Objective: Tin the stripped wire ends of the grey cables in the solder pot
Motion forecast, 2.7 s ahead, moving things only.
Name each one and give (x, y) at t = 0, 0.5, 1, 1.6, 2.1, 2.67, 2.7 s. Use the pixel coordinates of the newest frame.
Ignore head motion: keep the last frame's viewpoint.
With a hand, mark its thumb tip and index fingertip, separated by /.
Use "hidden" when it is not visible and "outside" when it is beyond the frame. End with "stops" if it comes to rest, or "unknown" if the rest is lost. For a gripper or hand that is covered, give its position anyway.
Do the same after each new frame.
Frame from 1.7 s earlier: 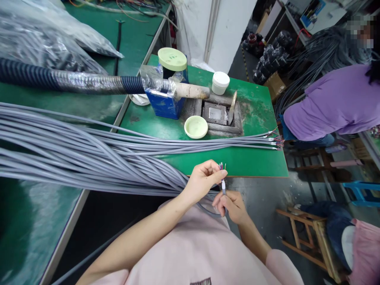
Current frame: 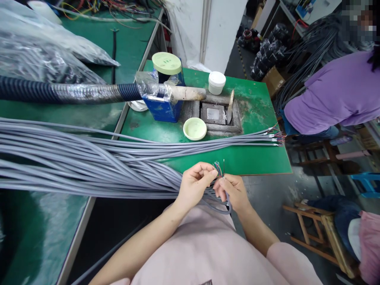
grey cable with stripped wire ends: (229, 203) (233, 202) (248, 158) (243, 142) (243, 143) (264, 190) (268, 192)
left hand: (217, 170)/(214, 173) (215, 171)/(214, 173) (202, 167)/(204, 158) (201, 169)/(204, 161) (201, 169)/(204, 161) (147, 166)/(203, 158) (151, 167)/(205, 160)
right hand: (219, 179)/(215, 189) (219, 168)/(222, 177) (233, 124)/(240, 131) (223, 114)/(226, 118) (223, 115)/(225, 118) (274, 157)/(271, 157) (278, 163)/(274, 163)

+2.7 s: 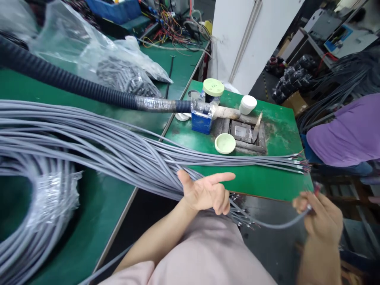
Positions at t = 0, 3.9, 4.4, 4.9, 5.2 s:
grey cable with stripped wire ends: (291, 223) (289, 172) stops
grey cable with stripped wire ends: hidden (235, 205) (259, 230) (252, 227) (250, 225)
right hand: (306, 194)/(302, 193) (233, 215)/(232, 217) (254, 206)/(244, 216) (247, 204)/(238, 212) (244, 203)/(236, 211)

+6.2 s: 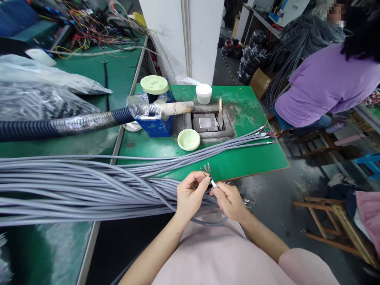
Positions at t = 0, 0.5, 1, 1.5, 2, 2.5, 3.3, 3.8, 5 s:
grey cable with stripped wire ends: (223, 204) (221, 200) (219, 196) (219, 195) (219, 195) (226, 209) (224, 198) (224, 156) (227, 137)
left hand: (209, 179)/(208, 179) (208, 178)/(205, 178) (209, 177)/(206, 178) (209, 176)/(207, 176) (210, 177)/(207, 176) (208, 177)/(206, 176) (209, 177)/(208, 178) (189, 172)/(189, 162) (189, 173)/(189, 169)
right hand: (215, 189)/(211, 197) (213, 189)/(217, 198) (212, 189)/(217, 197) (213, 188)/(216, 196) (212, 189)/(216, 196) (214, 184)/(210, 193) (213, 177)/(214, 180) (192, 137)/(197, 140) (211, 120)/(213, 123)

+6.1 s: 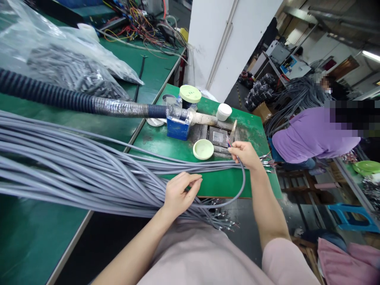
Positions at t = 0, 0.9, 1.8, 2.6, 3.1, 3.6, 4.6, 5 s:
grey cable with stripped wire ends: (243, 173) (233, 210) (224, 223) (219, 225) (221, 220) stops
left hand: (199, 182)/(202, 179) (219, 189)/(222, 188) (224, 206)/(227, 212) (217, 204)/(221, 207) (220, 204)/(219, 204) (221, 203)/(219, 203) (222, 204)/(224, 203) (220, 205)/(223, 203)
right hand: (228, 149)/(234, 154) (226, 190)/(222, 180) (219, 188)/(218, 193) (219, 187)/(215, 188) (223, 187)/(221, 188) (223, 188)/(222, 193) (222, 182)/(226, 179) (220, 183)/(224, 179)

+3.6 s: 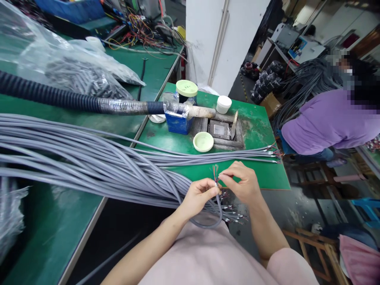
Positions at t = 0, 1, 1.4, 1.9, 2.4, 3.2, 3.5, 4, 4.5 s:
grey cable with stripped wire ends: (220, 207) (221, 207) (220, 208) (220, 207) (219, 202) (239, 134) (230, 132) (227, 134) (227, 134)
left hand: (219, 190)/(218, 191) (220, 191)/(223, 191) (218, 192)/(222, 191) (218, 192)/(222, 191) (214, 185)/(217, 185) (177, 167)/(179, 163) (178, 164)/(181, 161) stops
right hand: (219, 175)/(219, 181) (219, 169)/(222, 166) (217, 170)/(221, 166) (217, 171)/(221, 166) (212, 170)/(213, 165) (225, 134)/(220, 132) (212, 132)/(209, 134) (209, 134)/(206, 136) (209, 134)/(207, 135)

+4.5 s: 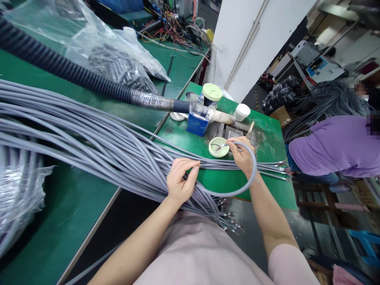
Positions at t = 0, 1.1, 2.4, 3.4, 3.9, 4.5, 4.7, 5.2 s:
grey cable with stripped wire ends: (248, 146) (247, 137) (236, 223) (233, 228) (234, 226) stops
left hand: (197, 168)/(201, 164) (196, 168)/(194, 160) (238, 199)/(234, 208) (237, 198)/(228, 205) (232, 195)/(228, 198) (233, 193)/(227, 195) stops
right hand: (230, 143)/(227, 143) (244, 126)/(243, 128) (233, 209)/(233, 222) (227, 215)/(226, 223) (229, 213)/(227, 222) (227, 207)/(230, 201) (229, 199)/(230, 197) (229, 200)/(232, 196)

